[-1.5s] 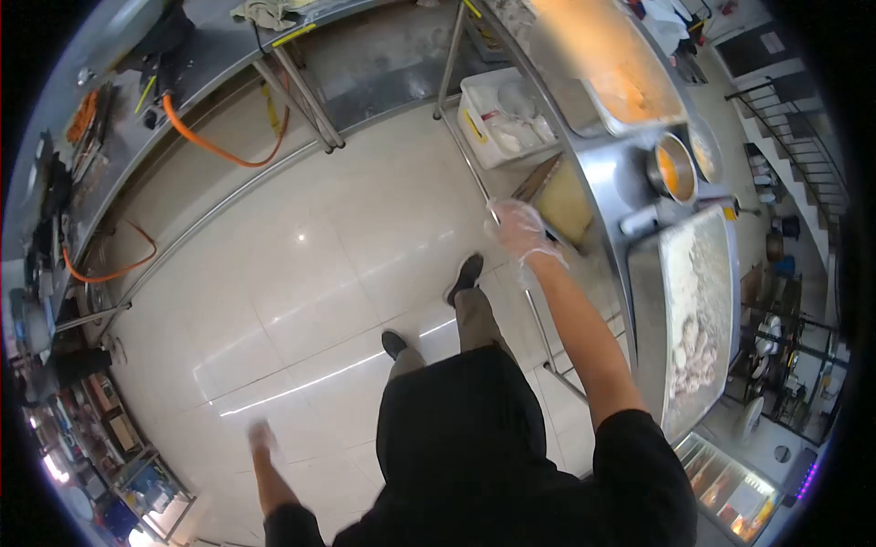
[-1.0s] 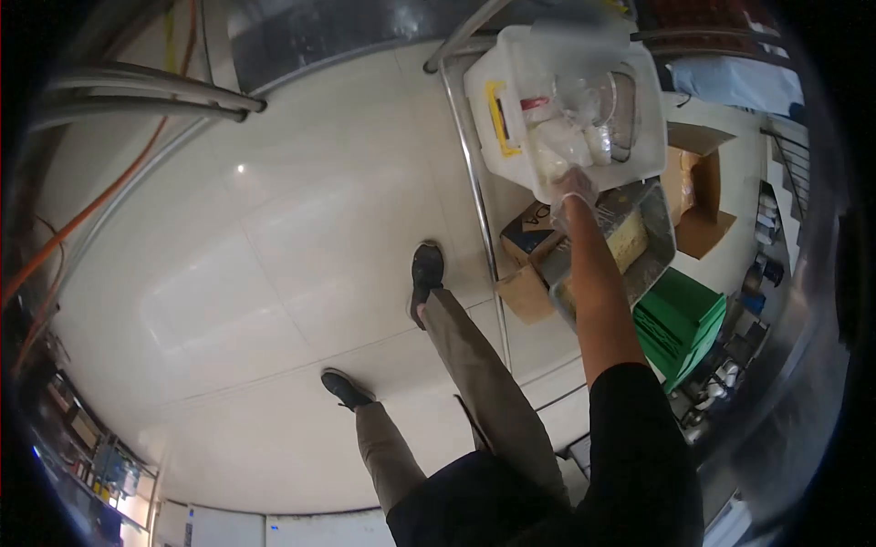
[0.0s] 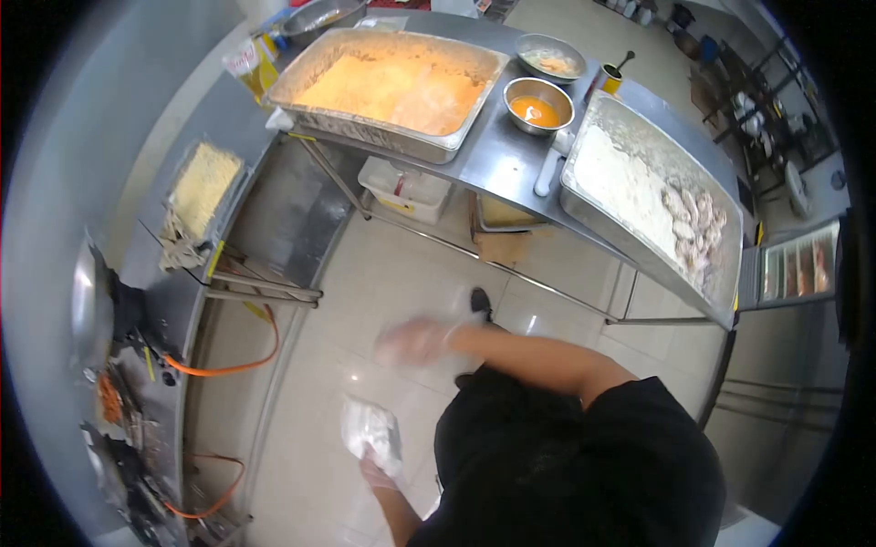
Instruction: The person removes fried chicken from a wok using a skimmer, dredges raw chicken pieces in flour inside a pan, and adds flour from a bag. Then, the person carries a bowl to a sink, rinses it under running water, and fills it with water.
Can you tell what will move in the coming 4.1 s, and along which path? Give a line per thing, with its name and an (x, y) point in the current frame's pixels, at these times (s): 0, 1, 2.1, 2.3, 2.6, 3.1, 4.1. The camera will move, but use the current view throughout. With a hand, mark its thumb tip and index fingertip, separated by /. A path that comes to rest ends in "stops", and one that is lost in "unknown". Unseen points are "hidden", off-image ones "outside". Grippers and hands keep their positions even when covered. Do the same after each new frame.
clear plastic flour bag: (371, 432) (403, 209) (699, 117) (696, 129) (671, 145) (707, 188) (684, 167)
white-handled knife: (556, 155) (781, 194) (715, 255) (728, 206) (722, 229) stops
left hand: (369, 444)/(374, 438) (399, 249)/(384, 233) (750, 112)/(727, 101) (743, 122)/(721, 110) (710, 141)/(691, 131) (617, 152)/(601, 148) (683, 120)/(663, 118)
right hand: (393, 351)/(386, 350) (806, 318)/(799, 279) (743, 275)/(746, 276) (762, 221)/(758, 219) (717, 131)/(701, 130) (733, 128)/(715, 126) (723, 177)/(723, 190)

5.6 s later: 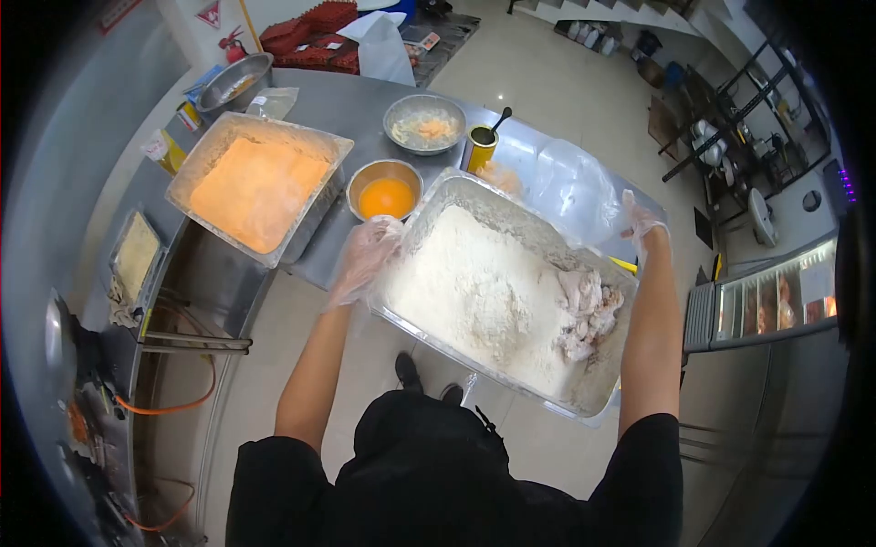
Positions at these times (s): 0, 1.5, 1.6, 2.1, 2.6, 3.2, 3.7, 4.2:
small steel bowl: (385, 193) (570, 214) (614, 258) (713, 320) (730, 256) (718, 156) (689, 98) (662, 62)
left hand: (398, 234)/(400, 228) (552, 245)/(551, 238) (594, 286)/(592, 280) (705, 337)/(703, 332) (729, 265)/(725, 263) (719, 162)/(716, 162) (692, 103)/(688, 103) (664, 64)/(661, 64)
right hand: (628, 194)/(627, 213) outside (540, 540)/(542, 538) (637, 462)/(639, 459) (695, 401)/(690, 403) (746, 244)/(744, 243) (716, 211)/(714, 216) (692, 79)/(690, 80)

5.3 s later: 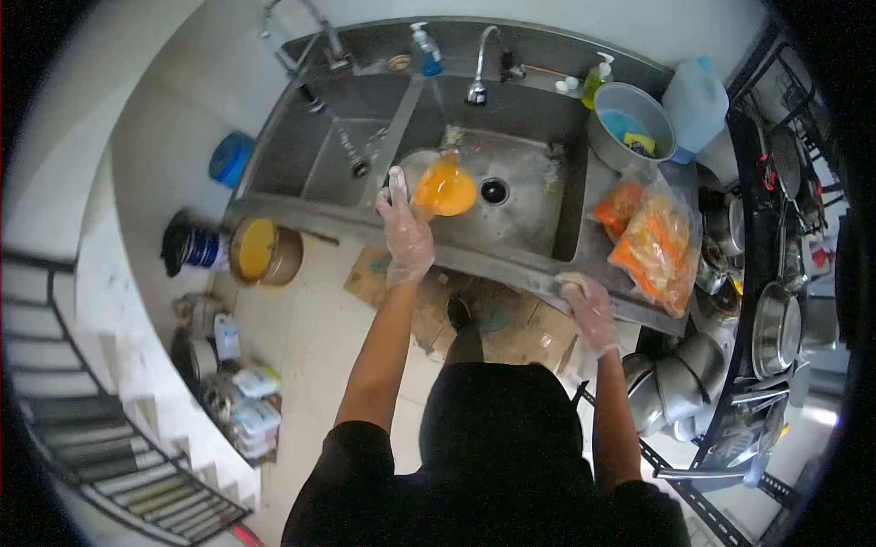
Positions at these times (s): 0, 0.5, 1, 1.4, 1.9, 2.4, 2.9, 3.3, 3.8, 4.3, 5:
small steel bowl: (435, 186) (444, 143) (473, 145) (471, 142) (461, 144) (469, 130) (483, 127) (473, 135) (482, 137) (473, 141) (478, 149)
left hand: (414, 204)/(396, 175) (433, 153)/(420, 141) (462, 154)/(457, 152) (455, 147)/(449, 146) (455, 156)/(449, 158) (454, 137)/(449, 116) (457, 137)/(468, 113) (470, 158)/(470, 162) (467, 142)/(464, 129) (459, 151)/(454, 145) (467, 166)/(470, 163)
right hand: (569, 290)/(564, 286) (536, 92)/(534, 97) (509, 97)/(509, 103) (546, 141)/(547, 145) (561, 140)/(555, 153) (566, 145)/(561, 155) (575, 143)/(574, 142) (577, 136)/(577, 140) (568, 132)/(569, 135) (579, 121)/(576, 125) (583, 136)/(579, 144)

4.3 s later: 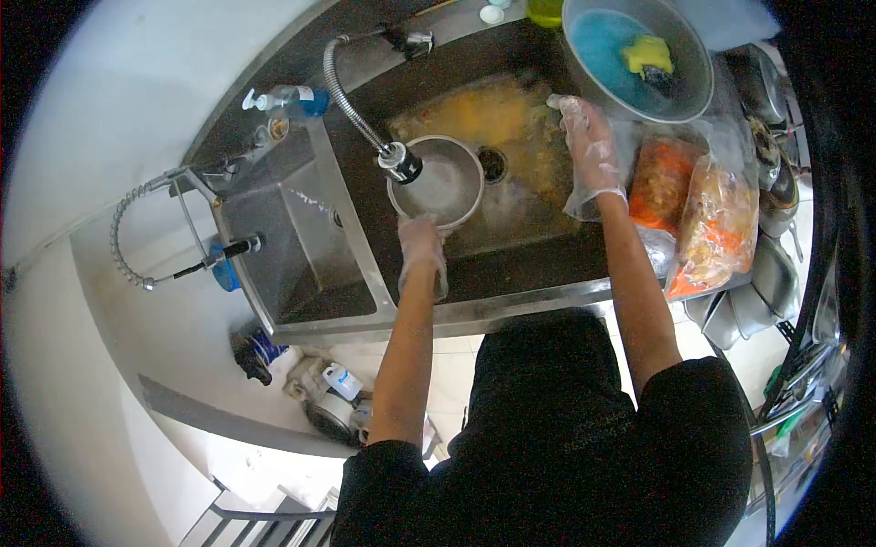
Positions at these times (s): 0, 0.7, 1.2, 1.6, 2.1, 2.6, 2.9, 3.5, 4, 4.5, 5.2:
small steel bowl: (435, 183) (448, 187) (452, 222) (467, 211) (470, 227) (477, 265) (461, 225) (455, 201) (457, 195) (446, 194) (442, 189)
left hand: (429, 216)/(417, 201) (451, 223)/(450, 207) (472, 269)/(457, 254) (488, 245)/(478, 226) (492, 266)/(465, 251) (509, 294)/(479, 276) (476, 257)/(457, 257) (442, 233)/(457, 224) (444, 226)/(448, 216) (437, 229)/(443, 219) (435, 226)/(439, 213)
right hand: (567, 109)/(562, 104) (592, 164)/(586, 160) (668, 328)/(675, 297) (673, 391)/(666, 368) (614, 408)/(610, 408) (663, 415)/(660, 414) (601, 432)/(596, 430) (617, 433)/(610, 429) (617, 430)/(614, 427) (594, 445)/(590, 443) (602, 438)/(598, 436)

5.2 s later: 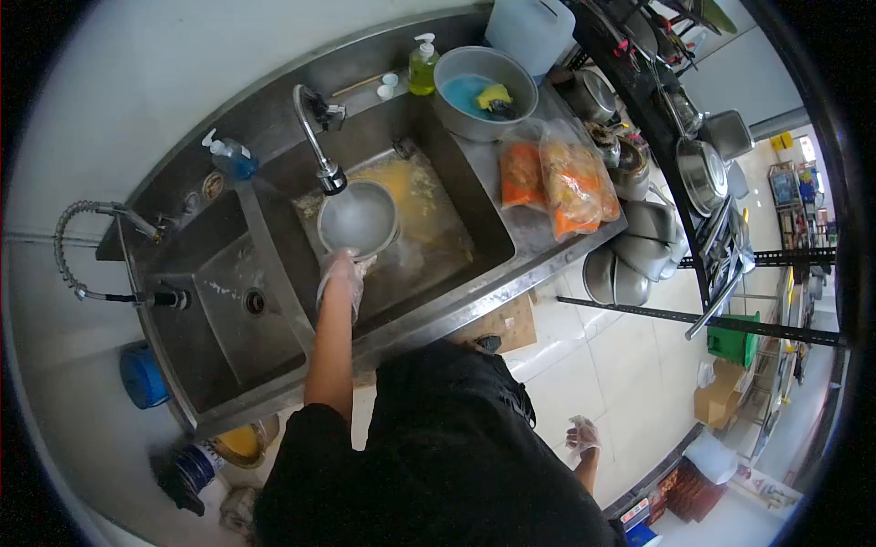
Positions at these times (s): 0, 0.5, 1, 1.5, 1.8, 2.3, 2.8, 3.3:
small steel bowl: (357, 220) (355, 218) (346, 214) (363, 223) (391, 228) (593, 305) (671, 413) (723, 421)
left hand: (355, 251)/(355, 246) (348, 246)/(349, 246) (335, 237)/(326, 223) (350, 248)/(347, 246) (372, 254)/(361, 241) (577, 316)/(577, 304) (666, 412)/(663, 407) (722, 413)/(718, 412)
right hand: (576, 419)/(572, 422) (538, 292)/(536, 289) (345, 130)/(351, 138) (314, 86)/(313, 102) (447, 147)/(439, 163) (535, 502)/(532, 502) (572, 480)/(563, 480) (721, 437)/(717, 437)

